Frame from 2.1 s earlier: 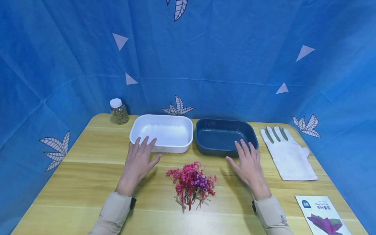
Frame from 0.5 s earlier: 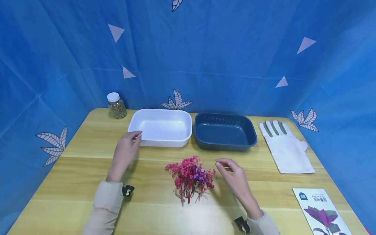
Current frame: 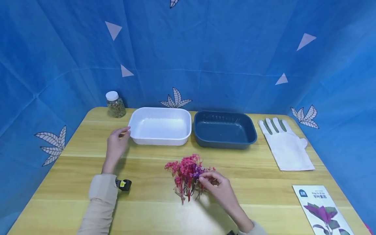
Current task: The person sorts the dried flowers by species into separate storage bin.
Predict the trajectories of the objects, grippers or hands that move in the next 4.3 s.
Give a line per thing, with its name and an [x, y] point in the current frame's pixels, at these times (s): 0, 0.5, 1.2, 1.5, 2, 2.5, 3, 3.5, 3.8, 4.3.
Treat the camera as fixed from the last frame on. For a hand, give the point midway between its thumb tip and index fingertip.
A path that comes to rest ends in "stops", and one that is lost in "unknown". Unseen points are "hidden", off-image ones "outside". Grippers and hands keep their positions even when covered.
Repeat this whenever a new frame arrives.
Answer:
coral pink dried flower sprig: [208, 177] [208, 177] [208, 177] [208, 177] [208, 177] [208, 177] [208, 170] [207, 170] stops
right hand: [200, 178] [192, 183] [190, 187] [189, 187] [189, 189] [190, 190] stops

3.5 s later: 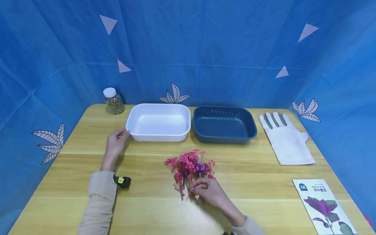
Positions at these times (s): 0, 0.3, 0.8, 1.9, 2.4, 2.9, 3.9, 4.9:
pink dried flower sprig: [190, 165] [188, 164] [187, 165] [186, 169] [185, 170] [184, 171] [183, 175] [186, 172]
coral pink dried flower sprig: [206, 166] [205, 166] [204, 166] [206, 165] [205, 165] [205, 165] [200, 166] [197, 165]
purple dried flower sprig: [200, 169] [199, 168] [198, 168] [197, 169] [196, 169] stops

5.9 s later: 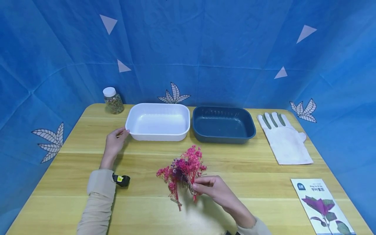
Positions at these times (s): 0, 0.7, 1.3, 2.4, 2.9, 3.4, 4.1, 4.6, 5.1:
right hand: [194, 183] [195, 184] [197, 180] [194, 184] [194, 182] [195, 181] [198, 175] [196, 182] [195, 182]

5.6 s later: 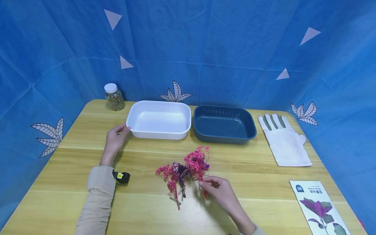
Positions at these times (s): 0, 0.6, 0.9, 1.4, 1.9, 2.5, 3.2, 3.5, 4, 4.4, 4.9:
pink dried flower sprig: [197, 165] [201, 161] [201, 159] [199, 157] [199, 160] [209, 159] [207, 157] [207, 158] [209, 159] [208, 159] [203, 162]
right hand: [201, 181] [205, 177] [204, 177] [203, 176] [202, 176] [211, 172] [210, 173] [210, 175] [212, 172] [211, 173] [207, 173]

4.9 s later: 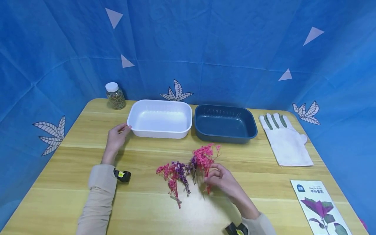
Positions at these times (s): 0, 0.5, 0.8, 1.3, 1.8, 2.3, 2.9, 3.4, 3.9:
pink dried flower sprig: [204, 161] [199, 164] [196, 166] [201, 169] [199, 170] [200, 172] [200, 175] stops
right hand: [208, 173] [205, 173] [202, 174] [201, 174] [200, 169] [199, 166] [201, 168] [202, 169] [200, 171]

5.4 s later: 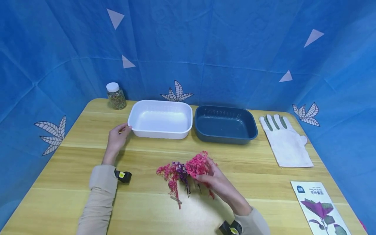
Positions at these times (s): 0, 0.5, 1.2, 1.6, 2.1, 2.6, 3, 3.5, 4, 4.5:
pink dried flower sprig: [198, 168] [196, 158] [189, 137] [186, 121] [177, 108] [165, 118] stops
right hand: [200, 165] [196, 163] [192, 141] [188, 124] [181, 113] [176, 113] [179, 116] [189, 123] [203, 146] [214, 160]

